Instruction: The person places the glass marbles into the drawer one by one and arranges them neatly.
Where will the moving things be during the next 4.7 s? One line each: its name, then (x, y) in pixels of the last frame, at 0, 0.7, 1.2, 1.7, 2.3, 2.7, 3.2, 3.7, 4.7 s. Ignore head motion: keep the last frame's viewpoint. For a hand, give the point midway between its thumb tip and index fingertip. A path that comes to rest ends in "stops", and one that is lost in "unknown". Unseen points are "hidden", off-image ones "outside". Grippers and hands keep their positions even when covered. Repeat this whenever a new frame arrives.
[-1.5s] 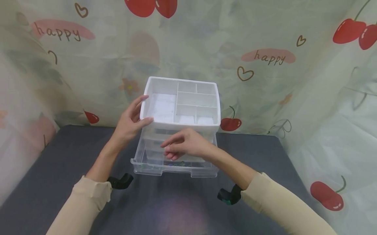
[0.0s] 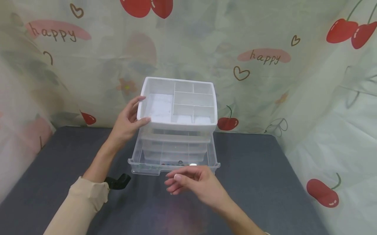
clear plastic drawer: (174, 162) (174, 162) (174, 161) (175, 158) (175, 150) (176, 144) (176, 139) (177, 135) hidden
right hand: (172, 175) (171, 175) (169, 170) (170, 165) (170, 155) (171, 150) (171, 144) (172, 138) unknown

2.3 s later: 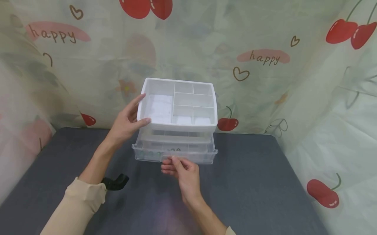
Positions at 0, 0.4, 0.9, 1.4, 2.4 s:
clear plastic drawer: (175, 151) (176, 146) (176, 140) (177, 136) hidden
right hand: (170, 156) (171, 151) (171, 145) (172, 139) unknown

